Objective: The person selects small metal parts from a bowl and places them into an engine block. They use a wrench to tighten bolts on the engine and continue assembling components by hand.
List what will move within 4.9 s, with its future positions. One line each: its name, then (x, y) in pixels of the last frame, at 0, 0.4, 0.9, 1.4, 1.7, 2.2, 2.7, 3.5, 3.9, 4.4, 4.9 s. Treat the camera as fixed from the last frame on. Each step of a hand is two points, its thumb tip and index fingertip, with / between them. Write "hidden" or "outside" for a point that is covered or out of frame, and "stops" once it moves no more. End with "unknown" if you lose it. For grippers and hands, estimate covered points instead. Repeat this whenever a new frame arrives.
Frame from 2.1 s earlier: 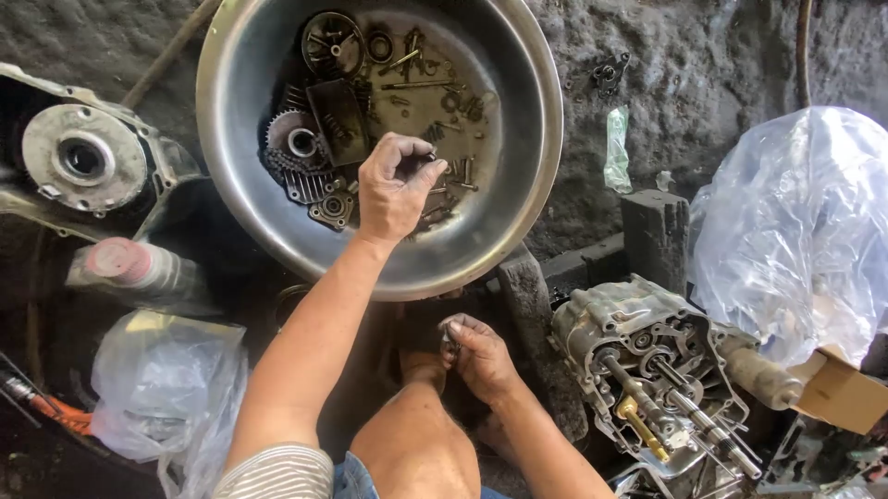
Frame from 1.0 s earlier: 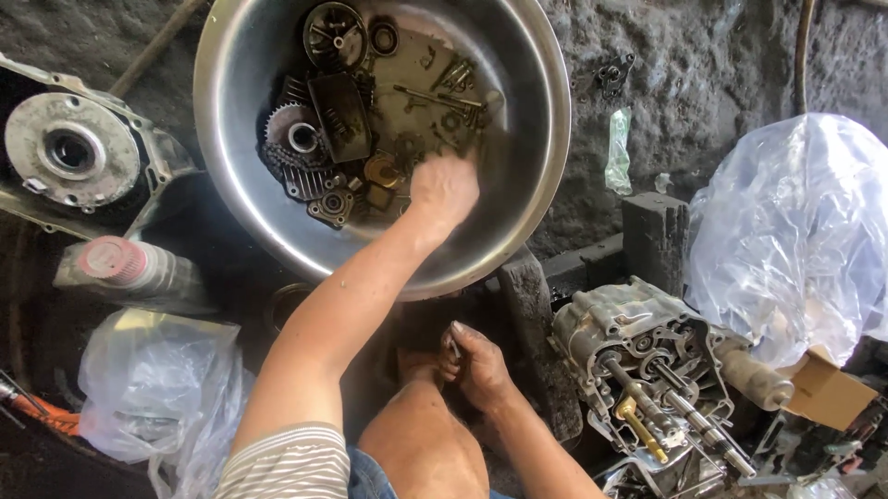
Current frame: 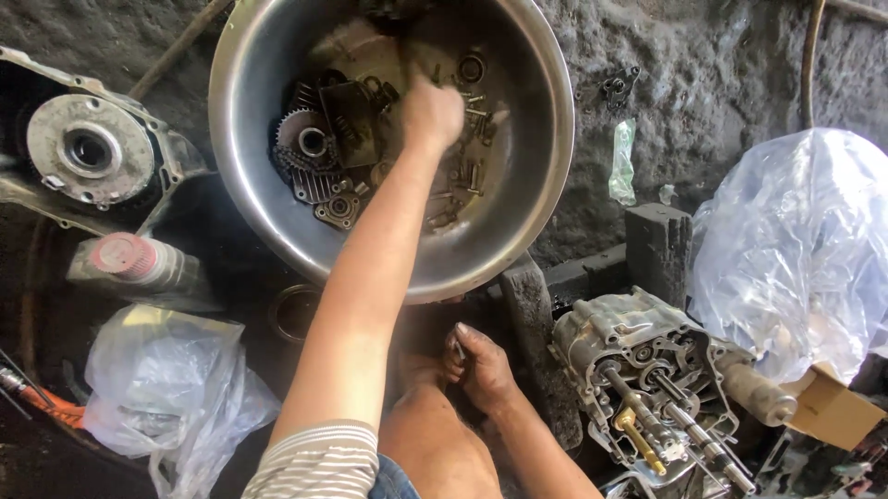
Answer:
star-shaped metal cam plate: (457, 347) (462, 348) (461, 352) (465, 349) (469, 351) (468, 353) (475, 346) (465, 348) (471, 351) (482, 362) (475, 352)
round spoked metal disc: (395, 58) (442, 80) stops
dark rectangular metal cover: (352, 125) (352, 125) (349, 115) (319, 35) (329, 53) (329, 53) hidden hidden hidden hidden hidden
large toothed gear: (308, 140) (308, 140) (308, 140) (308, 140) (321, 135) (282, 97) hidden hidden hidden hidden hidden
flanged metal cap: (339, 209) (339, 209) (339, 209) (339, 209) (339, 209) (339, 209) (339, 209) (325, 176) hidden hidden hidden
left hand: (438, 93)/(425, 76) (431, 152)/(404, 127) (354, 154)/(343, 157) (241, 47)/(252, 63) (312, 114)/(305, 112) (277, 109)/(277, 107) (342, 74)/(356, 79) (337, 156)/(303, 152) (360, 154)/(317, 141) (335, 189)/(328, 188) (361, 202)/(359, 190)
right hand: (459, 324)/(455, 350) (461, 326)/(461, 353) (461, 330)/(456, 349) (467, 329)/(463, 354) (467, 330)/(463, 353) (468, 332)/(463, 353) (479, 321)/(472, 342) (467, 324)/(464, 347) (470, 328)/(467, 353) (483, 339)/(476, 357) (475, 329)/(472, 354)

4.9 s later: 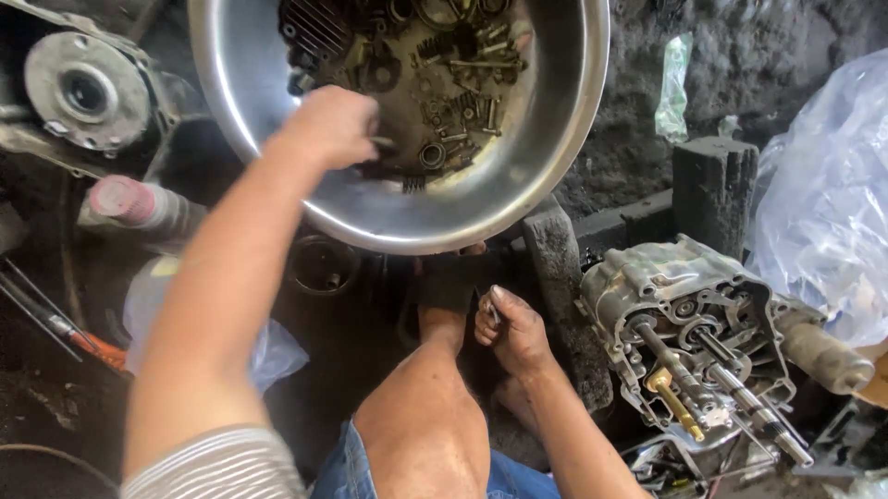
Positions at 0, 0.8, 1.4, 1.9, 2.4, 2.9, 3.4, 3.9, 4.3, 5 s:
star-shaped metal cam plate: (493, 312) (495, 307) (507, 300) (545, 288) (627, 479) outside outside outside outside outside
small metal dowel pin: hidden hidden hidden (510, 281) (566, 352) (650, 458) outside (731, 313) hidden hidden
left hand: (366, 151)/(365, 138) (421, 131)/(426, 139) (448, 123)/(453, 123) (503, 320)/(504, 309) (566, 460)/(576, 461) outside outside (736, 313)/(729, 299) (744, 293)/(731, 304) (740, 303)/(725, 306)
right hand: (493, 288)/(490, 314) (494, 284)/(492, 311) (514, 271)/(502, 299) (558, 255)/(542, 281) (667, 435)/(634, 472) outside outside outside outside outside

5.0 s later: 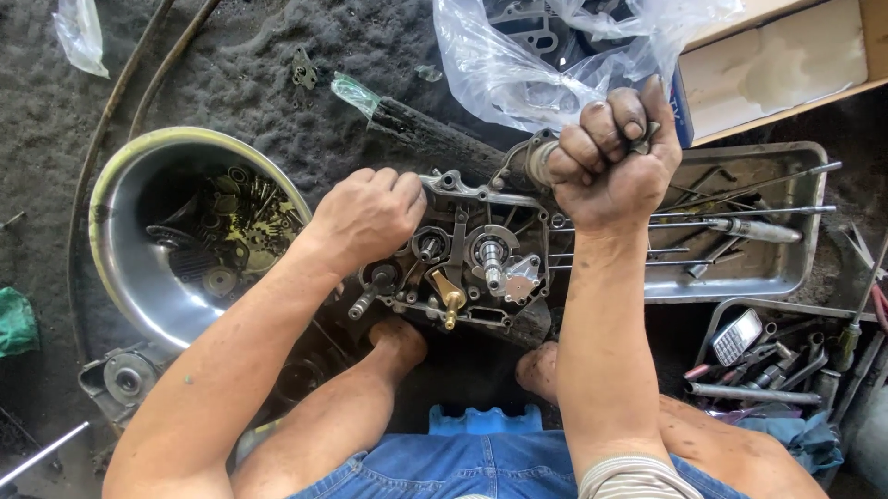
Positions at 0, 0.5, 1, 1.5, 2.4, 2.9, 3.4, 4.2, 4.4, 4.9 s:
star-shaped metal cam plate: (642, 140) (618, 148) hidden hidden hidden hidden hidden (519, 152) (523, 154) hidden
left hand: (405, 197)/(405, 206) (399, 199)/(403, 202) (406, 211)/(401, 205) (416, 205)/(410, 205) (424, 210)/(429, 210) (419, 205)/(414, 183) (386, 166)/(399, 156) (464, 151)/(460, 145) (464, 152)/(465, 145) (370, 198)/(375, 189)
right hand: (652, 82)/(633, 141) (626, 95)/(606, 155) (450, 209)/(472, 215) (454, 211)/(474, 214) (468, 206)/(485, 210) (459, 205)/(475, 212) (512, 98)/(508, 162) (538, 103)/(510, 156) (543, 103)/(513, 157) (445, 192)/(444, 185)

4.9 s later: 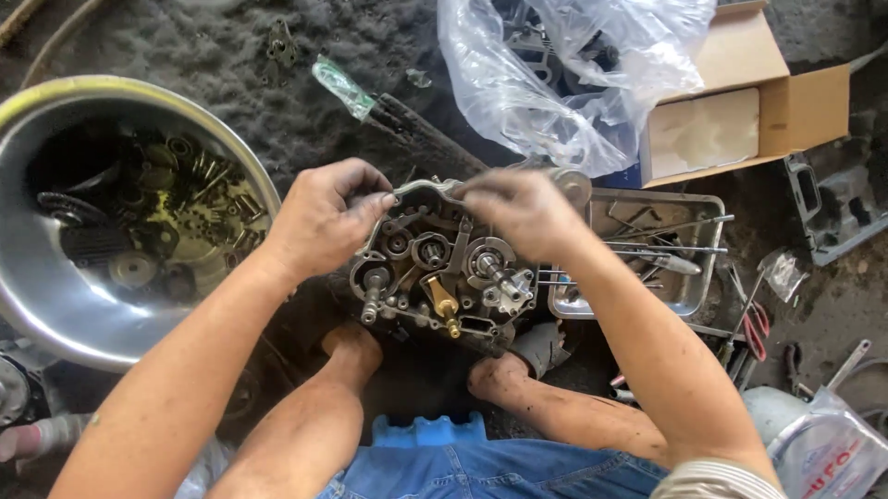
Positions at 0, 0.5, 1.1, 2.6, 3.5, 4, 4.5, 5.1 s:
left hand: (390, 200)/(394, 192) (402, 209)/(406, 201) (408, 215)/(405, 209) (408, 205)/(396, 202) (415, 209)/(412, 213) (410, 204)/(414, 215) (412, 212)/(393, 176) (399, 162)/(407, 161)
right hand: (468, 204)/(461, 197) (445, 236)/(437, 236) (447, 233)/(440, 233) (424, 230)/(408, 225) (437, 244)/(420, 246) (431, 250)/(414, 244) (426, 241)/(413, 235) (504, 164)/(486, 143)

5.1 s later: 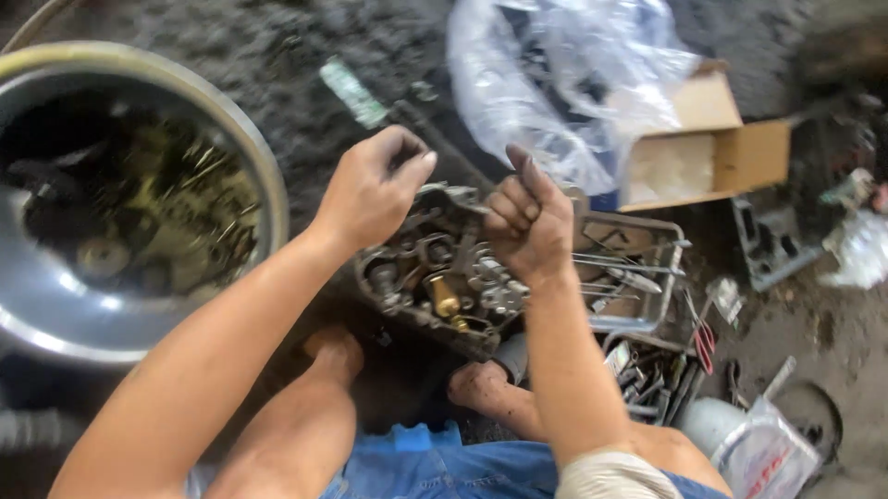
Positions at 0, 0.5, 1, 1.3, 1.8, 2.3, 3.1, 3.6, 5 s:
left hand: (430, 159)/(433, 160) (519, 206)/(530, 188) (517, 207)/(526, 203) (548, 202)/(545, 189) (436, 194)/(434, 206) (428, 198)/(418, 212) (411, 225)/(426, 228) (401, 218)/(411, 214) (430, 213)/(429, 210)
right hand: (519, 171)/(504, 151) (579, 194)/(539, 132) (565, 196)/(524, 129) (544, 167)/(528, 161) (471, 226)/(459, 218) (458, 234)/(449, 231) (443, 221)/(452, 232) (440, 226)/(449, 231) (446, 220)/(447, 223)

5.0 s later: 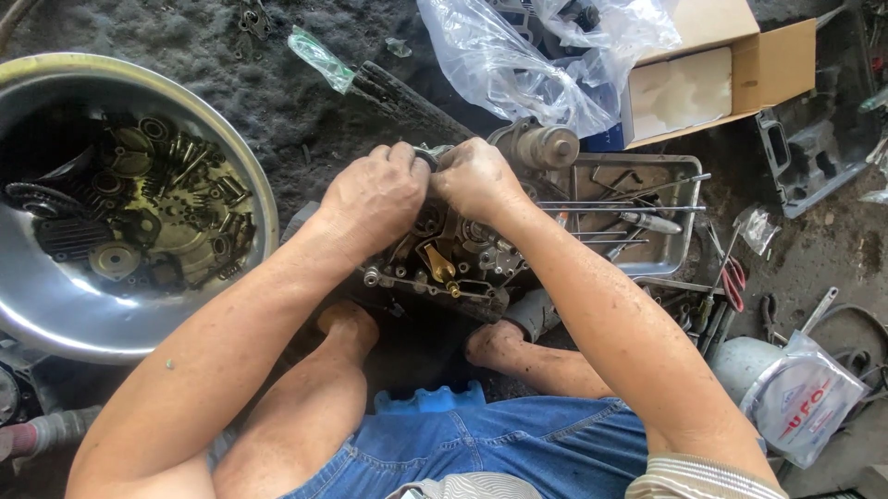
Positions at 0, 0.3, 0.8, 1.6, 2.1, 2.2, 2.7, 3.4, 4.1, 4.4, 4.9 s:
star-shaped metal cam plate: hidden hidden hidden hidden (554, 172) (554, 172) (535, 169) hidden hidden hidden hidden
left hand: (410, 179)/(410, 176) (410, 181)/(410, 177) (407, 186)/(388, 156) (392, 131)/(408, 123) (502, 147)/(510, 131) (504, 148)/(509, 130) (503, 147)/(506, 145) (503, 94)/(498, 95) (408, 159)/(407, 159) (413, 167)/(409, 166) (409, 169)/(405, 168)
right hand: (429, 184)/(431, 188) (431, 184)/(432, 186) (423, 187)/(432, 188) (545, 99)/(521, 119) (569, 125)/(530, 70) (566, 126)/(525, 70) (542, 129)/(506, 74) (508, 110)/(501, 114) (572, 105)/(550, 106) stops

